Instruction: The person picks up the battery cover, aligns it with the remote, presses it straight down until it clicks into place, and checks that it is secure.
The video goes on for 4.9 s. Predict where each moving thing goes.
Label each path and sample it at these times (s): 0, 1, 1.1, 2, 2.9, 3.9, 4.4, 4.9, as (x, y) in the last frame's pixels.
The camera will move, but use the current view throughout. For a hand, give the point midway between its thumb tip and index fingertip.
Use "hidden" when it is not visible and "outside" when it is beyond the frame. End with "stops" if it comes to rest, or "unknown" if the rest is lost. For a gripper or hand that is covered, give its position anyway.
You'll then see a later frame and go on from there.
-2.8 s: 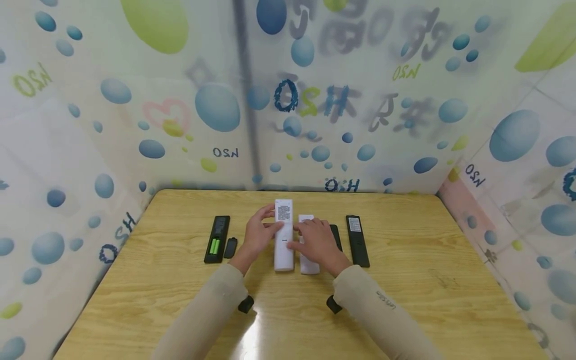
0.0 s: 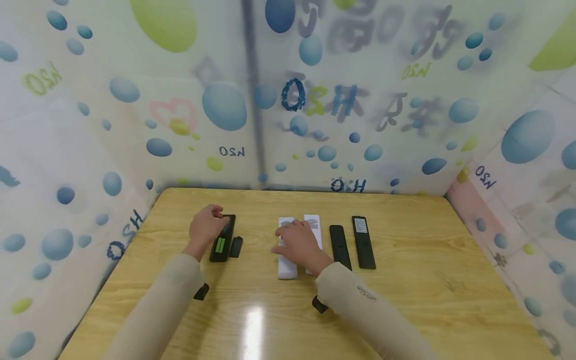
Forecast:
black remote control: (222, 238) (222, 238) (222, 238) (223, 237) (252, 228) (267, 234) stops
black battery cover: (236, 247) (235, 247) (235, 246) (237, 248) (268, 240) (274, 245) (267, 244) (267, 243)
left hand: (220, 213) (215, 224) (216, 224) (218, 223) (244, 213) (259, 219) stops
right hand: (269, 243) (232, 247) (233, 247) (233, 245) (262, 232) (268, 236) (261, 237) (262, 237)

